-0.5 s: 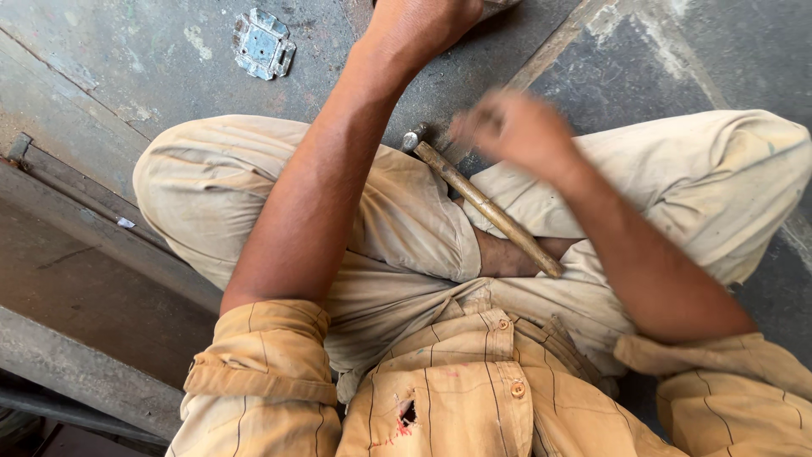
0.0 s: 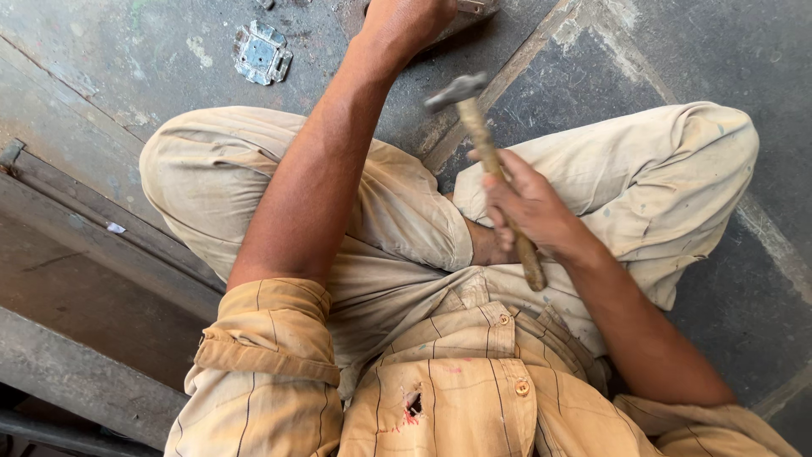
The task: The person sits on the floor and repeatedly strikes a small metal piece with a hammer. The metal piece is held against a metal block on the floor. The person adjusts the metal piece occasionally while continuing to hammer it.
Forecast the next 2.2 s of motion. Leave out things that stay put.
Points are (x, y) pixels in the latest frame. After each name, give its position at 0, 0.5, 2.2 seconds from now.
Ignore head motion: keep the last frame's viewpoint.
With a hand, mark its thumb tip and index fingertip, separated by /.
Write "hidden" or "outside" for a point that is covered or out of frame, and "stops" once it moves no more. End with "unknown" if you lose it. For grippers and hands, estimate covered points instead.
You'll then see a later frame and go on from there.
hammer with wooden handle: (491, 165) (733, 27) (574, 25)
right hand: (482, 181)/(472, 165) (623, 99)/(651, 64) (565, 103)/(578, 111)

